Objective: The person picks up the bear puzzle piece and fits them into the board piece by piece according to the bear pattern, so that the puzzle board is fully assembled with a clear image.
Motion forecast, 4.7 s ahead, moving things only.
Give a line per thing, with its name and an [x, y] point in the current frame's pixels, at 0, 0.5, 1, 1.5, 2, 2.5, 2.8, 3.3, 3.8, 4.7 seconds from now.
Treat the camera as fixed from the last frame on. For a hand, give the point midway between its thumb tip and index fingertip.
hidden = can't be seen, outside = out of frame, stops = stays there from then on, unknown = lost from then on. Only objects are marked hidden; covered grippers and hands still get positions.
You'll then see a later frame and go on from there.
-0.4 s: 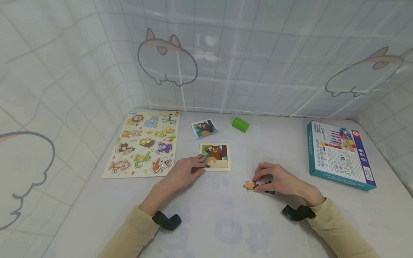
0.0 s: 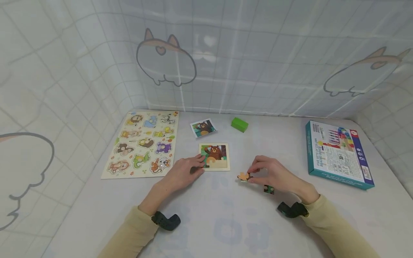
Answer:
orange and brown bear-belly puzzle piece: [244, 176] [222, 167] [214, 163] stops
right hand: [243, 181] [221, 171] [211, 166] [211, 167] [211, 164] [211, 165] [211, 165] [211, 166] [211, 167] [244, 174]

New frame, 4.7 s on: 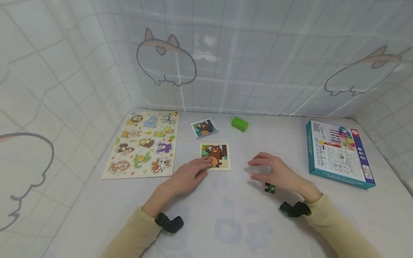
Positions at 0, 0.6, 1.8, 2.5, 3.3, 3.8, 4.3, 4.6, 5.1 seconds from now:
green and dark brown corner puzzle piece: [270, 188] [270, 187] [269, 174] [268, 174] [247, 166] [230, 162] [223, 162] stops
right hand: [244, 174] [262, 183] [265, 176] [265, 178] [245, 171] [226, 167] [218, 166] stops

